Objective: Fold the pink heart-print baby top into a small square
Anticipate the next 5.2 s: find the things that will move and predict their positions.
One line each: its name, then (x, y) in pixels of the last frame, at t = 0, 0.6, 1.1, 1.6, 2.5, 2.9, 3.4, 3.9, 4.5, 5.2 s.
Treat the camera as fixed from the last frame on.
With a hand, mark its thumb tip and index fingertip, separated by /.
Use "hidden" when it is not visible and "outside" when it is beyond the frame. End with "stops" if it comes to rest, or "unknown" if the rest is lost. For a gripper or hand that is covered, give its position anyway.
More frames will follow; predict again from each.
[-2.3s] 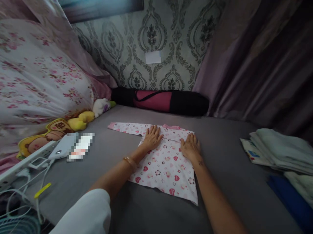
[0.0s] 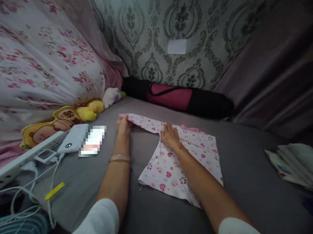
pink heart-print baby top: (180, 158) (181, 160) (185, 165) (184, 163) (184, 163) (187, 164) stops
left hand: (128, 115)/(127, 115) (138, 105)/(140, 101) (184, 120)/(186, 117) (161, 124)/(164, 119) (166, 133)/(169, 129) (174, 132)/(175, 126) (174, 136)/(174, 129) (174, 136)/(174, 129) (184, 172)/(186, 158) (156, 198)/(165, 185)
right hand: (162, 131)/(165, 125) (166, 129)/(165, 123) (198, 129)/(182, 129) (194, 139)/(195, 133) (209, 140)/(208, 136) (190, 136)/(188, 129) (181, 140)/(184, 133) (198, 145)/(200, 137) (197, 172)/(193, 158) outside/(200, 227)

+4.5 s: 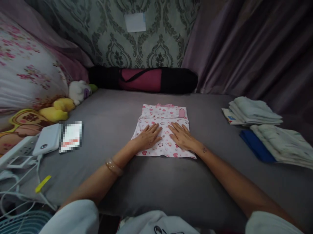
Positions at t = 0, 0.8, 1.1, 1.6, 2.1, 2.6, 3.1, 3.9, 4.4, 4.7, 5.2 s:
pink heart-print baby top: (164, 131) (164, 131) (164, 131) (163, 132) (163, 133) (163, 132) (164, 129) (164, 131) (166, 146) (166, 146) (166, 134)
left hand: (161, 138)/(162, 128) (139, 161)/(146, 151) (128, 155)/(129, 145) (128, 152)/(133, 142) (126, 155)/(134, 144) (130, 147)/(134, 143) (126, 142)/(128, 140) (128, 147)/(133, 143) (123, 165)/(131, 163) (128, 168)/(131, 167) (132, 139)/(132, 141)
right hand: (171, 135)/(168, 127) (181, 176)/(172, 166) (198, 150)/(194, 150) (195, 152)/(192, 145) (200, 157)/(189, 153) (196, 154)/(187, 150) (198, 148)/(192, 148) (204, 153)/(194, 151) (213, 173)/(202, 173) (204, 170)/(201, 172) (199, 141)/(196, 143)

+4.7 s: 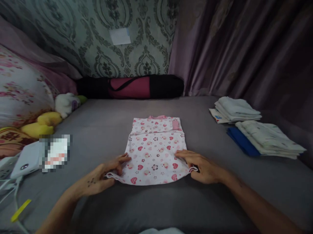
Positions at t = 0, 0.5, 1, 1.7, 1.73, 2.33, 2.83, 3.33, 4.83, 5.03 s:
pink heart-print baby top: (156, 151) (155, 138) (157, 133) (157, 127) stops
left hand: (117, 179)/(120, 177) (120, 148)/(121, 149) (133, 125)/(132, 126) (134, 116)/(133, 120) (134, 116)/(133, 120) (135, 116)/(132, 121) (133, 133)/(129, 138) (135, 136)/(131, 141) (131, 135)/(129, 140) (131, 135)/(130, 140)
right hand: (194, 172)/(191, 173) (187, 143)/(185, 145) (183, 127)/(182, 130) (181, 116)/(179, 120) (180, 116)/(179, 119) (178, 117)/(179, 123) (184, 134)/(183, 136) (184, 137)/(183, 138) (178, 119)/(179, 122) (180, 117)/(180, 118)

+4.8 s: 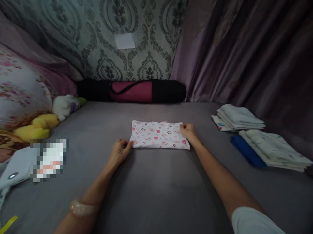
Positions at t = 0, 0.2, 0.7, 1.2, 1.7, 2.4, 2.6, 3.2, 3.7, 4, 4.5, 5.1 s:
left hand: (132, 141)/(130, 147) (132, 142)/(130, 147) (131, 142)/(129, 147) (136, 126)/(135, 128) (139, 125)/(138, 124) (155, 134)/(152, 126) (151, 134)/(147, 125) (144, 138)/(140, 129) (140, 141)/(137, 133) (139, 141)/(136, 134) (139, 142)/(136, 134) (135, 139)/(135, 133)
right hand: (181, 125)/(181, 129) (183, 123)/(183, 124) (182, 125)/(184, 129) (183, 130)/(184, 133) (183, 128)/(183, 130) (162, 134)/(161, 127) (167, 132)/(167, 126) (171, 129)/(172, 122) (169, 132)/(170, 125) (165, 128)/(167, 122) (155, 133)/(157, 126) (142, 126)/(143, 119)

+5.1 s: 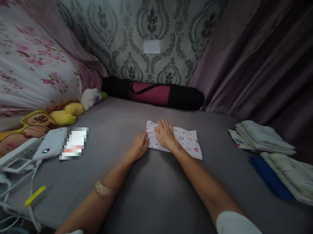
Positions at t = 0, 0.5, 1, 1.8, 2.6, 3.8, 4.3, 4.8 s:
pink heart-print baby top: (173, 140) (173, 140) (173, 140) (174, 141) (174, 140) (185, 144) (179, 144) (171, 143)
left hand: (148, 139)/(149, 133) (147, 139)/(149, 133) (147, 140)/(149, 134) (151, 135)/(152, 133) (175, 136)/(173, 130) (183, 140)/(180, 134) (183, 143)/(181, 134) (175, 138)/(176, 132)
right hand: (157, 128)/(158, 121) (150, 133)/(153, 127) (153, 133)/(153, 126) (195, 140)/(195, 143) (194, 139)/(193, 142) (205, 141)/(203, 139) (198, 138)/(195, 131) (179, 131)/(180, 127)

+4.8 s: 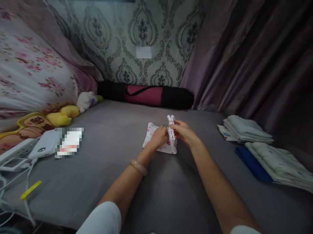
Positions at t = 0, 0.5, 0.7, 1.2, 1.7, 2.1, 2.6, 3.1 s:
left hand: (166, 134)/(168, 128) (149, 129)/(150, 131) (146, 129)/(150, 129) (152, 131)/(153, 125) (149, 132)/(151, 128) (149, 133)/(152, 129) (143, 128)/(145, 125) (140, 127)/(142, 125)
right hand: (169, 126)/(170, 122) (150, 131)/(154, 127) (148, 130)/(152, 128) (160, 127)/(158, 129) (160, 133)/(162, 126) (159, 134)/(162, 127) (156, 131)/(159, 125) (157, 128)/(159, 124)

